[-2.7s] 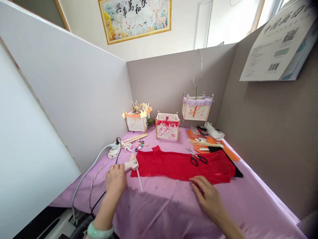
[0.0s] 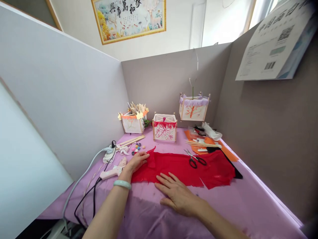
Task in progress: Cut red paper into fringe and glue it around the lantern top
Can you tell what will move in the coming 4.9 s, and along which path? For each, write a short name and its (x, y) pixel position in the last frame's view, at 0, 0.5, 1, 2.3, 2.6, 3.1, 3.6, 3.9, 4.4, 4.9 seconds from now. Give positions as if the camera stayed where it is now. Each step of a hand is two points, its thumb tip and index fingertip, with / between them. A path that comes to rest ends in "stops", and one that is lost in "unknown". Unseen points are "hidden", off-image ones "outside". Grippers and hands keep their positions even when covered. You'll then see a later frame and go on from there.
small red paper strip: (151, 155) (174, 154) (172, 155) (171, 160) (172, 160) (173, 159) (175, 160) (175, 160) (177, 157) (175, 156)
left hand: (150, 156)/(147, 156) (174, 157)/(169, 156) (168, 158)/(169, 157) (170, 161)/(169, 160) (171, 164)/(169, 162) (174, 164)/(170, 161) (173, 163)/(170, 160) (170, 156)/(169, 157) (174, 161)/(171, 159) (176, 153)/(179, 159)
right hand: (162, 203)/(154, 185) (173, 145)/(173, 142) (172, 160)/(168, 151) (175, 158)/(172, 158) (176, 157)/(172, 156) (177, 157)/(172, 155) (181, 154)/(177, 152) (180, 154)/(179, 150) (182, 151)/(181, 151) (178, 149)/(178, 149)

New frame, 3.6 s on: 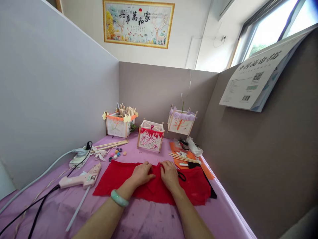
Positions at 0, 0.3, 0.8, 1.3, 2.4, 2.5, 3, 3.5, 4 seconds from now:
small red paper strip: (157, 172) (156, 172) (159, 170) (157, 168) (158, 164) (159, 161) (158, 157) (156, 155) (155, 155)
left hand: (154, 175)/(151, 172) (152, 168)/(151, 168) (155, 174)/(153, 170) (159, 165)/(160, 172) (158, 175)/(157, 173) (157, 170)/(156, 170) (151, 158)/(150, 161) (147, 157)/(146, 156) (150, 161)/(149, 156)
right hand: (163, 167)/(159, 164) (162, 166)/(162, 162) (165, 163)/(164, 163) (161, 161)/(161, 161) (165, 159)/(165, 165) (166, 158)/(167, 164) (168, 158)/(167, 162) (167, 159)/(166, 163) (166, 159)/(166, 163)

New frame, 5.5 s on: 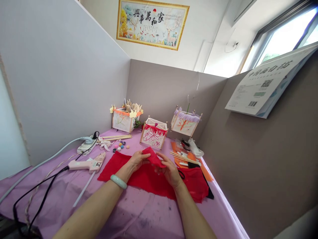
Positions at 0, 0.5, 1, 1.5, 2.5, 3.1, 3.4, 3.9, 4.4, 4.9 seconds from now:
left hand: (151, 155)/(152, 153) (153, 159)/(153, 156) (153, 159)/(154, 156) (153, 161)/(153, 158) (155, 166)/(157, 164) (156, 159)/(156, 162) (155, 155)/(157, 161) (158, 162)/(157, 166) (157, 159)/(153, 165) (157, 163)/(154, 163)
right hand: (162, 162)/(157, 153) (158, 165)/(155, 157) (157, 165)/(156, 153) (155, 167)/(152, 157) (156, 163)/(154, 161) (155, 163)/(153, 162) (156, 163)/(154, 161) (155, 163)/(153, 163) (157, 161)/(158, 158) (161, 159)/(161, 159)

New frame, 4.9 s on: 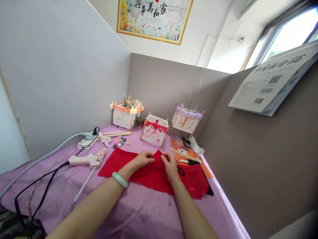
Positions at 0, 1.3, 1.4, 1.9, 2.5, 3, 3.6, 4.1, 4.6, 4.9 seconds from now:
left hand: (157, 160)/(155, 160) (158, 157)/(153, 155) (157, 155)/(153, 155) (157, 152)/(154, 155) (156, 157)/(152, 158) (156, 160)/(156, 158) (154, 153)/(154, 156) stops
right hand: (162, 155)/(162, 156) (160, 156)/(160, 157) (161, 155)/(160, 157) (162, 155)/(160, 158) (164, 154)/(162, 157) (160, 157)/(158, 159) (169, 152)/(165, 154) (163, 155)/(161, 158) stops

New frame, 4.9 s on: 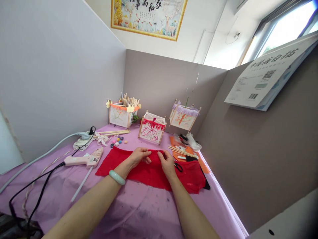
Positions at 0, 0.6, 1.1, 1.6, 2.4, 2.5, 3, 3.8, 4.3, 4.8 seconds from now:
left hand: (152, 152)/(150, 154) (153, 153)/(150, 154) (153, 152)/(150, 154) (153, 152)/(151, 153) (154, 152)/(152, 154) (154, 152)/(151, 153) (154, 153)/(156, 152) (153, 155)/(154, 153) (154, 154)/(150, 155) (153, 155)/(156, 151)

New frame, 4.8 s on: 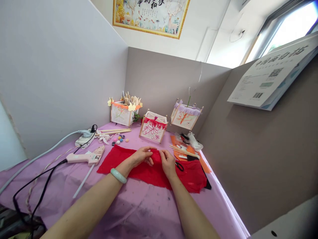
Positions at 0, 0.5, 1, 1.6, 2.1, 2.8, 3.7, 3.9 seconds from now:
left hand: (154, 154)/(157, 150) (152, 157)/(156, 157) (157, 155)/(156, 156) (155, 152)/(152, 154) stops

